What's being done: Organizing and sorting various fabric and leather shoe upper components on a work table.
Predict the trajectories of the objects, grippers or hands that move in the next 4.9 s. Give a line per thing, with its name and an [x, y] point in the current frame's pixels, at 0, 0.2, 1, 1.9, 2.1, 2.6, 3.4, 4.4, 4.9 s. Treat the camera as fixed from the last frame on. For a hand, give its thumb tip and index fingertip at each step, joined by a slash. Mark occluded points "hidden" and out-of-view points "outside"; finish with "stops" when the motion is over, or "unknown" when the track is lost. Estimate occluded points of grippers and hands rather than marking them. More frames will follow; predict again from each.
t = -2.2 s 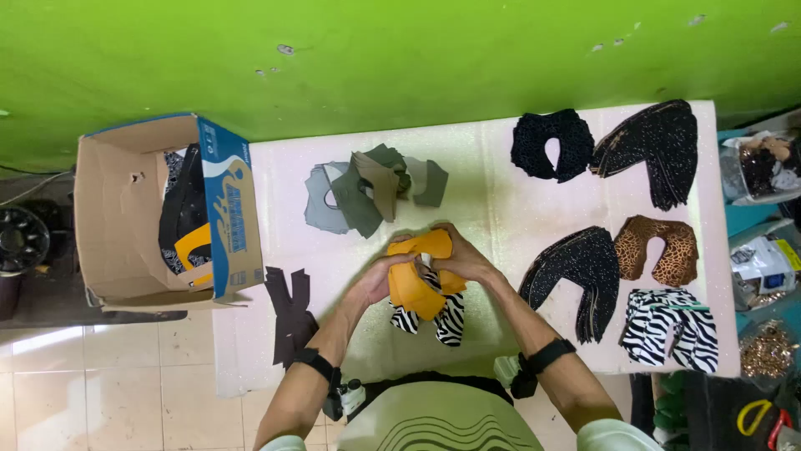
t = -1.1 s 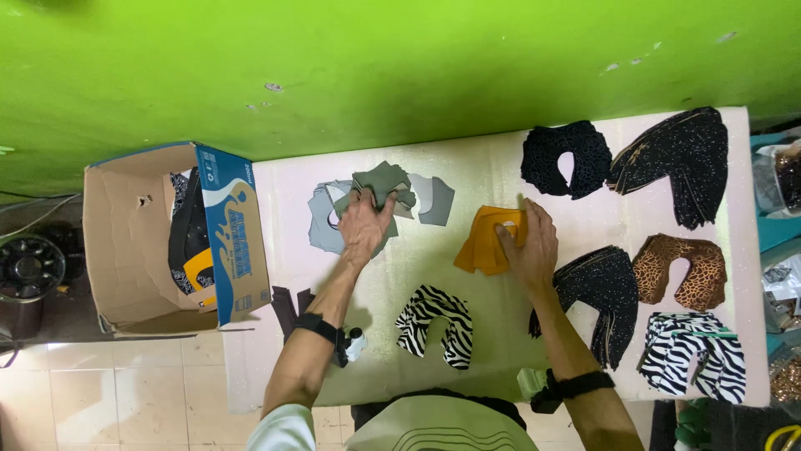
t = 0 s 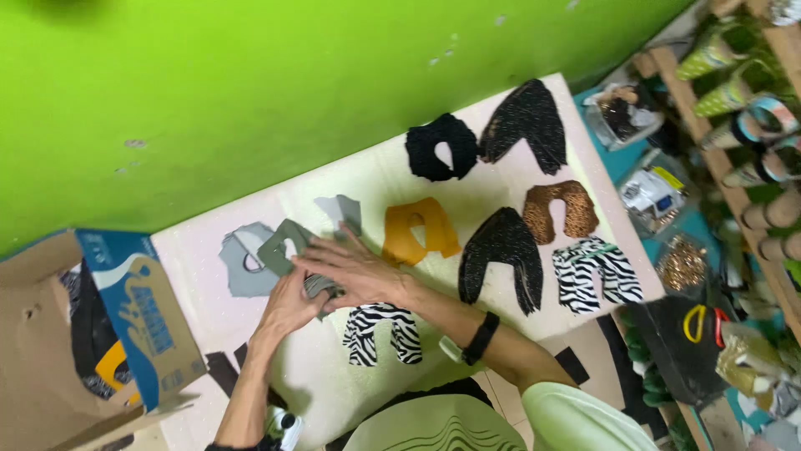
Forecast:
stack of olive green shoe uppers: [320, 286] [325, 305] [349, 369] [309, 324] [301, 328] [283, 328] [308, 331] [324, 321] [324, 321]
small bunch of olive green shoe uppers: [284, 246] [284, 246] [284, 246] [284, 246] [286, 258] [266, 276] [288, 330] hidden hidden
single gray shoe upper: [340, 212] [340, 212] [340, 212] [340, 212] [340, 212] [340, 212] [340, 212] [329, 247] [323, 264]
small zebra-print scrap: hidden hidden hidden hidden hidden hidden [247, 255] [266, 241] [242, 252]
left hand: [325, 294]/[313, 268] [322, 307]/[316, 282] [331, 357]/[329, 327] [291, 340]/[265, 327] [278, 348]/[249, 333] [273, 302]/[231, 285] [277, 344]/[286, 339] [292, 266]/[287, 260] [273, 278]/[243, 263]
right hand: [331, 317]/[296, 259] [331, 315]/[314, 264] [349, 331]/[352, 341] [331, 263]/[331, 254] [303, 244]/[315, 231] [292, 262]/[285, 251] [284, 304]/[302, 291] [336, 249]/[344, 239] [321, 251]/[323, 245]

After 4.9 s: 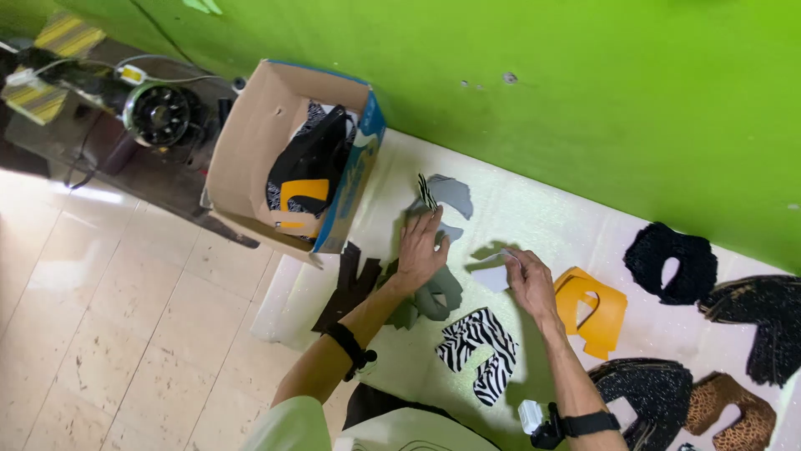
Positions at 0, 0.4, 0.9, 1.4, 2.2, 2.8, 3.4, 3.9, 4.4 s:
single gray shoe upper: [493, 268] [447, 273] [424, 270] [420, 291] [447, 244] hidden hidden hidden hidden
small zebra-print scrap: [427, 194] [302, 170] [277, 171] stops
tan X-shaped strap piece: [293, 220] [293, 220] [293, 220] [293, 220] [293, 220] [293, 220] [285, 210] [423, 153] [479, 221]
single yellow shoe upper: [303, 195] [303, 195] [303, 195] [303, 195] [303, 195] [303, 195] [303, 195] [322, 215] [317, 217]
blue and brown cardboard box: [294, 159] [294, 159] [294, 159] [294, 159] [294, 159] [280, 147] [307, 164] [280, 160] [280, 160]
left hand: [445, 240]/[435, 210] [337, 214]/[309, 183] [399, 267]/[386, 239] [421, 261]/[439, 256] [422, 255]/[426, 251] [318, 257]/[323, 250] [241, 217]/[242, 212] [289, 214]/[302, 189] [289, 209]/[296, 197]
right hand: [508, 260]/[507, 254] [437, 267]/[436, 259] [417, 254]/[410, 247] [439, 260]/[456, 222] [459, 220]/[461, 209] [306, 192]/[312, 180] [300, 191]/[306, 186] [421, 186]/[425, 183] [453, 234]/[477, 229]

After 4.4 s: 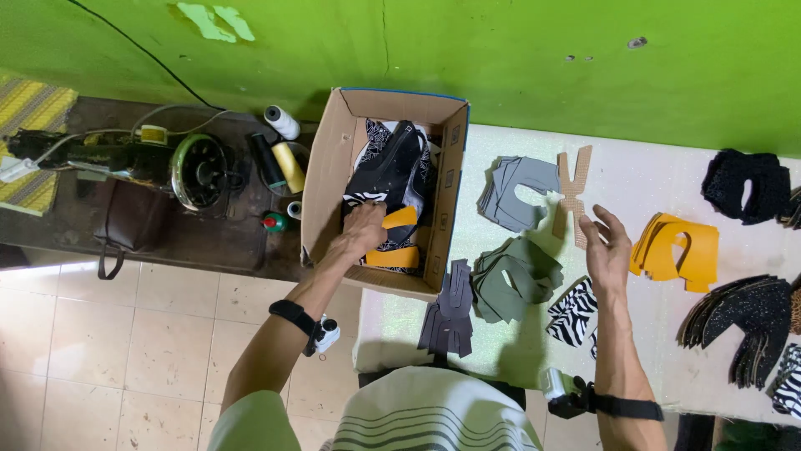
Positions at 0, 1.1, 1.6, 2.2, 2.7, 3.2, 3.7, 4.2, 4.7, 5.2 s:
tan X-shaped strap piece: [572, 197] [572, 197] [572, 197] [575, 168] [648, 264] [787, 445] outside outside hidden outside
single yellow shoe upper: [394, 229] [539, 279] [648, 299] [725, 275] hidden hidden hidden hidden hidden hidden
left hand: [378, 231]/[380, 215] [517, 277]/[525, 265] [630, 304]/[641, 286] [574, 219]/[568, 187] unknown
right hand: [586, 221]/[602, 209] [585, 292]/[575, 282] [697, 319]/[705, 295] [757, 335]/[776, 315] [734, 397]/[742, 373] outside outside outside unknown

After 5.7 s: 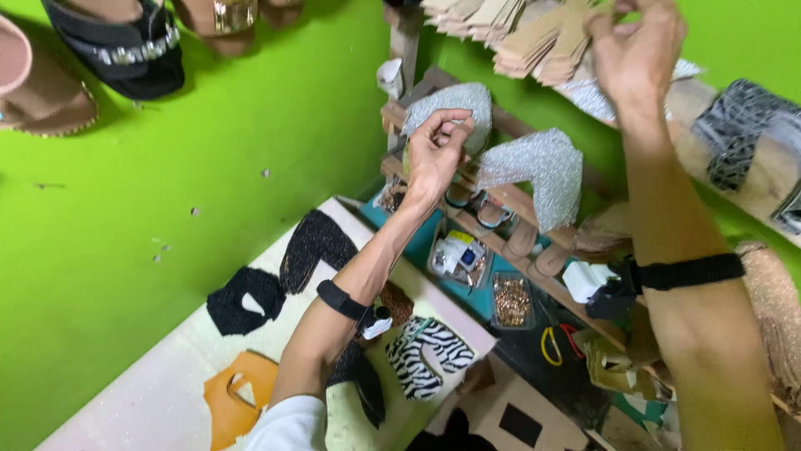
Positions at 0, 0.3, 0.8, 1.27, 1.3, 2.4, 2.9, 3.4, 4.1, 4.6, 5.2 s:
stack of zebra-print shoe uppers: outside outside outside outside outside outside outside [374, 387] [378, 351] [382, 355] [344, 389]
left hand: [467, 128]/[467, 119] [379, 253]/[381, 240] [321, 427]/[327, 412] outside outside outside outside [362, 394]/[361, 379] [385, 357]/[353, 353] [356, 355]/[334, 346] outside
right hand: [596, 24]/[612, 15] [503, 121]/[496, 112] [413, 355]/[418, 340] outside/[326, 434] outside/[318, 443] outside outside [378, 377]/[391, 344] [385, 343]/[368, 323] [387, 340]/[367, 328] [272, 428]/[267, 400]

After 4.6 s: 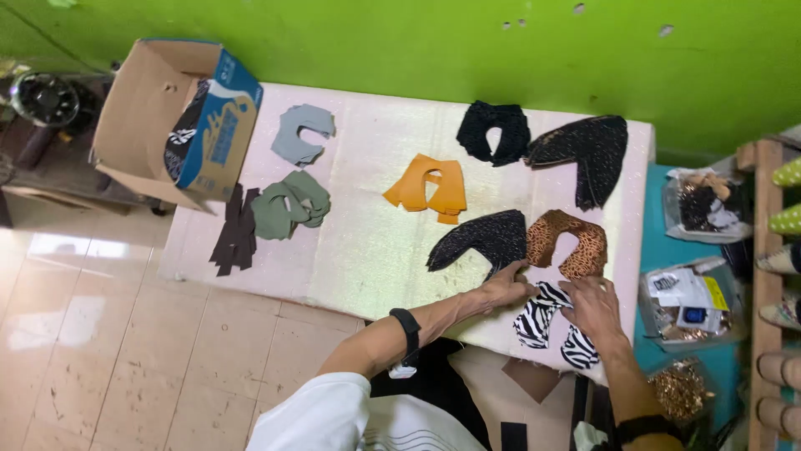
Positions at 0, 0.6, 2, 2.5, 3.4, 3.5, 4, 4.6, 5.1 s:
stack of olive green shoe uppers: [289, 205] [289, 205] [289, 205] [277, 201] [293, 205] [295, 208] [289, 208] [294, 229] [304, 217]
blue and brown cardboard box: [175, 123] [175, 123] [160, 112] [140, 111] stops
left hand: [538, 292]/[522, 259] [325, 200]/[327, 192] [159, 170]/[143, 181] [161, 200]/[184, 211] [268, 201]/[272, 196] [270, 206]/[272, 197] [280, 210]/[261, 184] [275, 217]/[290, 213] [278, 213]/[306, 205]
right hand: [562, 311]/[560, 283] [438, 253]/[451, 231] [195, 157]/[223, 130] [253, 160]/[281, 162] [295, 186]/[306, 177] [296, 193]/[312, 178] [281, 197]/[301, 192] [288, 214]/[302, 210] [293, 207]/[309, 185]

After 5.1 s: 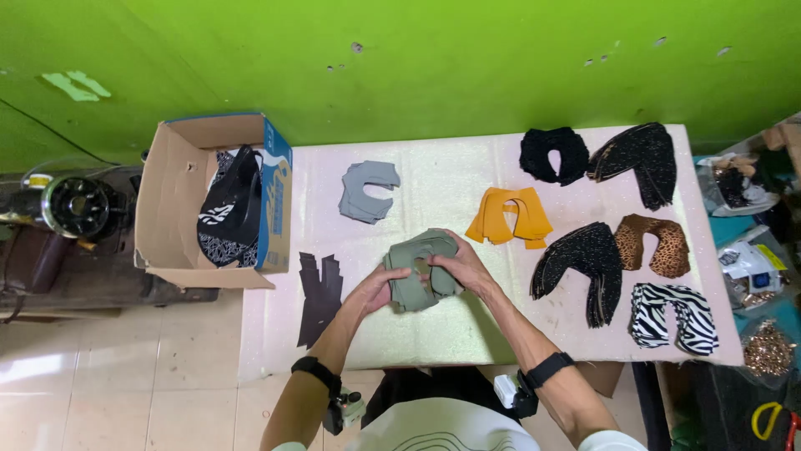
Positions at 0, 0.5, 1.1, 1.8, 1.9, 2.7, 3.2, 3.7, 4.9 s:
stack of olive green shoe uppers: [422, 268] [441, 293] [497, 315] [490, 307] [473, 301] [336, 219] [300, 151] stops
stack of gray shoe uppers: [369, 192] [369, 192] [369, 192] [369, 192] [369, 192] [369, 192] [369, 192] [351, 188] [364, 202]
left hand: [405, 270]/[411, 254] [420, 281]/[438, 255] [492, 292]/[510, 275] [481, 289]/[483, 283] [464, 292]/[464, 282] [323, 229]/[316, 221] [300, 176]/[284, 171] [341, 203]/[327, 205] [365, 217]/[352, 192]
right hand: [428, 260]/[429, 234] [448, 253]/[439, 247] [519, 271]/[496, 275] [499, 280]/[490, 285] [487, 273]/[478, 275] [360, 218]/[366, 198] [328, 150]/[332, 135] [359, 188]/[369, 178] [370, 211]/[370, 186]

